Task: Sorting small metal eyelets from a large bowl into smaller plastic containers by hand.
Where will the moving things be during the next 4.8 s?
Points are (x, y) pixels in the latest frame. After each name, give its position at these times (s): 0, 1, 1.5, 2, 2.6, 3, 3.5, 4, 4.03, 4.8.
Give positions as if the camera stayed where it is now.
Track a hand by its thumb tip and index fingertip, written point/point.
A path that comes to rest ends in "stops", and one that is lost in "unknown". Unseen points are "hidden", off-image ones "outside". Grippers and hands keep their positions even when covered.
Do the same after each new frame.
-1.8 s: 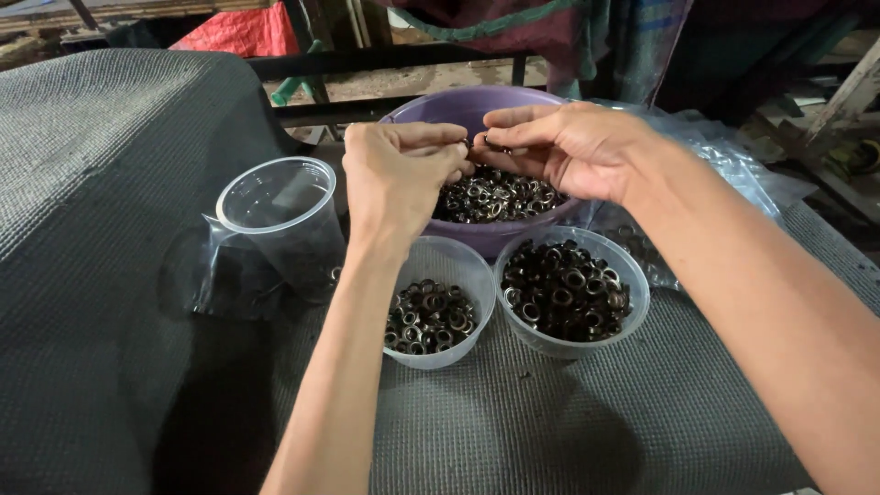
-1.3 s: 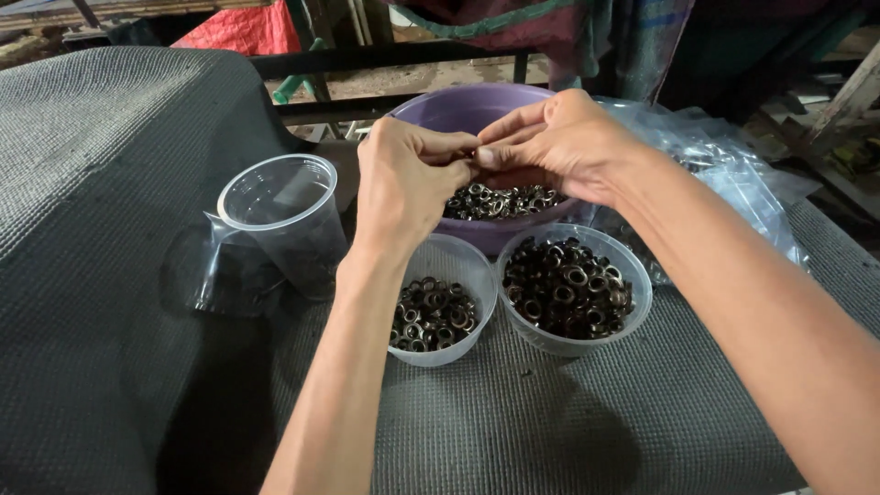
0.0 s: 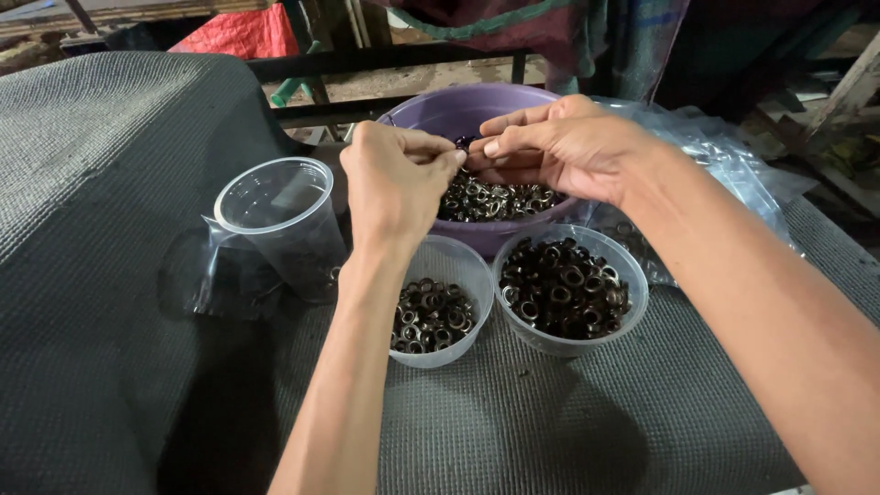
left hand: (464, 152)/(459, 149) (457, 214)/(474, 204) (464, 209)/(485, 198) (425, 171)/(438, 149) (421, 212)/(435, 190) (403, 173)/(421, 158) (412, 168)/(418, 152) (471, 193)/(493, 159) (470, 192)/(493, 160) (456, 183)/(471, 157)
right hand: (489, 154)/(479, 133) (484, 172)/(483, 150) (485, 170)/(486, 148) (473, 227)/(455, 224) (492, 189)/(494, 192) (428, 209)/(429, 207) (458, 216)/(449, 224) (481, 175)/(469, 177) (481, 176)/(469, 176) (486, 157)/(471, 165)

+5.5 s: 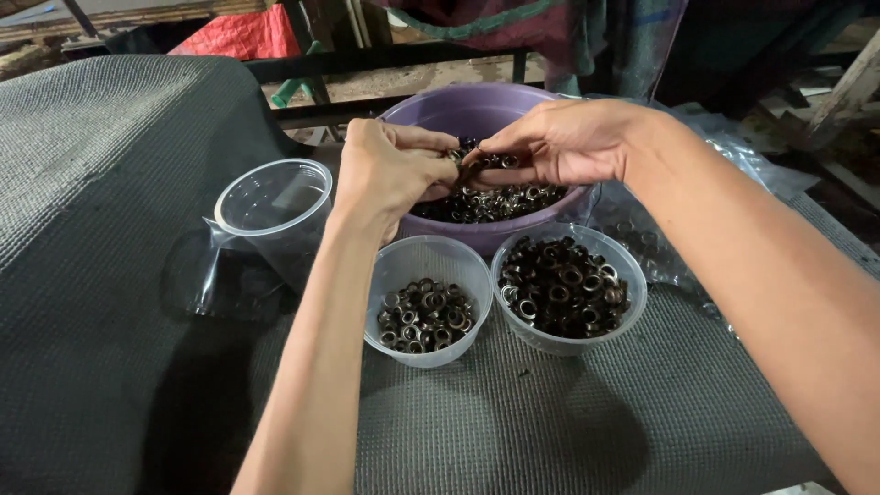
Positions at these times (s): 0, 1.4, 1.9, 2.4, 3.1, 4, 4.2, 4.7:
handful of dark metal eyelets: (484, 159) (493, 159) (495, 163) (497, 150) (493, 155) (504, 147) stops
left hand: (462, 176)/(457, 142) (446, 154)/(449, 140) (466, 174)/(478, 160) (466, 170)/(476, 151) (390, 92)/(403, 79) (470, 169)/(475, 143) (465, 165)/(467, 149) (486, 162)/(495, 174)
right hand: (479, 149)/(465, 161) (491, 88)/(466, 167) (490, 149)/(465, 161) (498, 144)/(468, 150) (496, 143)/(466, 152) (514, 147)/(471, 143) (515, 137)/(472, 141) (504, 141)/(477, 145)

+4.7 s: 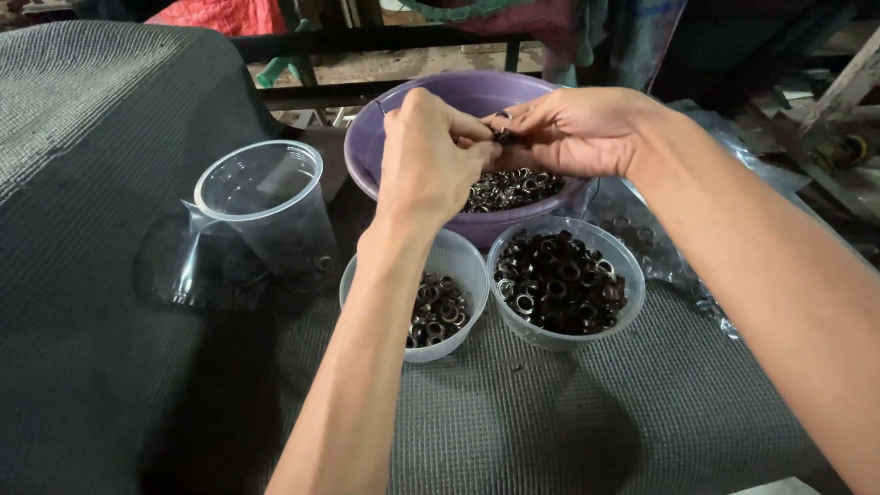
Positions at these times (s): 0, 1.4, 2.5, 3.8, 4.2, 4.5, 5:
handful of dark metal eyelets: (505, 135) (494, 130) (472, 146) hidden hidden hidden hidden
left hand: (485, 150)/(494, 163) (436, 149)/(449, 145) (440, 153)/(465, 142) (437, 191)/(476, 191) (438, 184)/(437, 163) (467, 179)/(473, 139) (467, 152)/(462, 134)
right hand: (503, 129)/(475, 133) (488, 116)/(473, 122) (473, 141)/(473, 131) (531, 181)/(507, 175) (486, 208)/(470, 201) (467, 149)/(460, 153) (476, 134)/(466, 131)

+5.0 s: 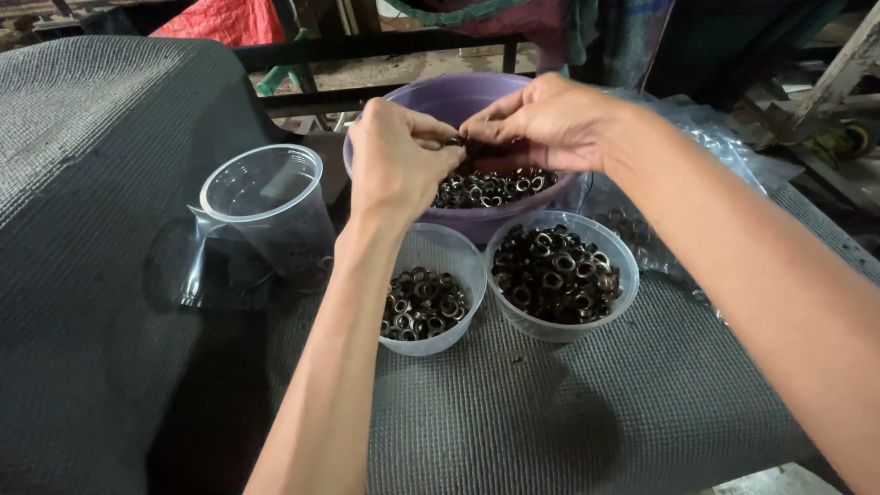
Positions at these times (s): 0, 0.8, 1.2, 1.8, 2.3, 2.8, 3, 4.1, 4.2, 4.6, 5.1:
small bunch of dark metal eyelets: (470, 144) (490, 124) (435, 117) (453, 124) (473, 130) hidden hidden hidden hidden hidden hidden
left hand: (462, 152)/(457, 134) (439, 126)/(435, 109) (436, 125)/(437, 101) (453, 139)/(446, 114) (470, 125)/(470, 123) (258, 156)/(270, 143) (294, 201)/(275, 176) (450, 149)/(457, 150) (437, 148)/(449, 143) (248, 174)/(264, 184) (337, 152)/(349, 114)
right hand: (471, 135)/(461, 132) (498, 116)/(477, 109) (460, 133)/(448, 130) (466, 124)/(463, 128) (473, 128)/(474, 118) (492, 149)/(486, 147) (458, 200)/(451, 189) (464, 147)/(462, 140) (464, 147)/(465, 138) (479, 170)/(470, 166) (449, 202)/(455, 203)

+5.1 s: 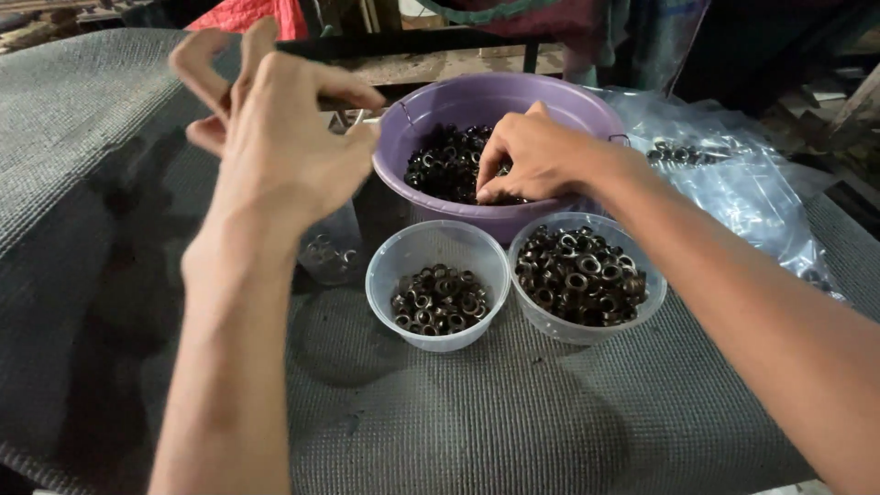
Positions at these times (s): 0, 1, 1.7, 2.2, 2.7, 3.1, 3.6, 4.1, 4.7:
small bunch of dark metal eyelets: hidden (502, 178) (490, 158) (507, 154) (524, 166) hidden hidden hidden hidden
left hand: (370, 147)/(384, 109) (439, 176)/(453, 173) (499, 180)/(485, 166) (476, 121)/(462, 123) (308, 184)/(301, 184) (320, 195)/(289, 195) (344, 159)/(325, 138) (417, 132)/(417, 122) (501, 139)/(509, 128)
right hand: (475, 200)/(480, 201) (506, 222)/(481, 200) (499, 156)/(492, 152) (509, 137)/(502, 132) (498, 154)/(483, 151) (501, 171)/(495, 156) (471, 207)/(458, 206) (484, 187)/(481, 174) (525, 106)/(533, 100)

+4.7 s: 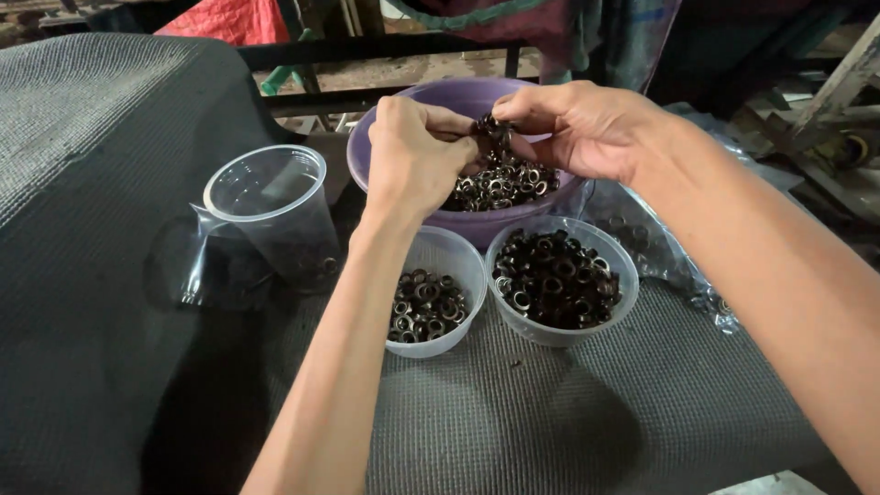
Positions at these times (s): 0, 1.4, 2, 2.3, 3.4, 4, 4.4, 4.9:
clump of dark metal eyelets: (492, 132) (493, 124) (496, 112) (501, 112) (499, 118) (501, 114) (503, 112) (464, 154)
left hand: (473, 145)/(481, 135) (483, 166)/(460, 139) (261, 164)/(275, 163) (289, 151)/(291, 135) (482, 131)/(477, 115) (483, 153)/(476, 122) (470, 148)/(475, 119) (449, 118)/(460, 138)
right hand: (497, 112)/(505, 106) (496, 114)/(493, 106) (502, 102)/(505, 103) (510, 101)/(504, 104) (513, 119)/(492, 103) (519, 119)/(494, 100) (521, 118)/(494, 95) (483, 155)/(454, 130)

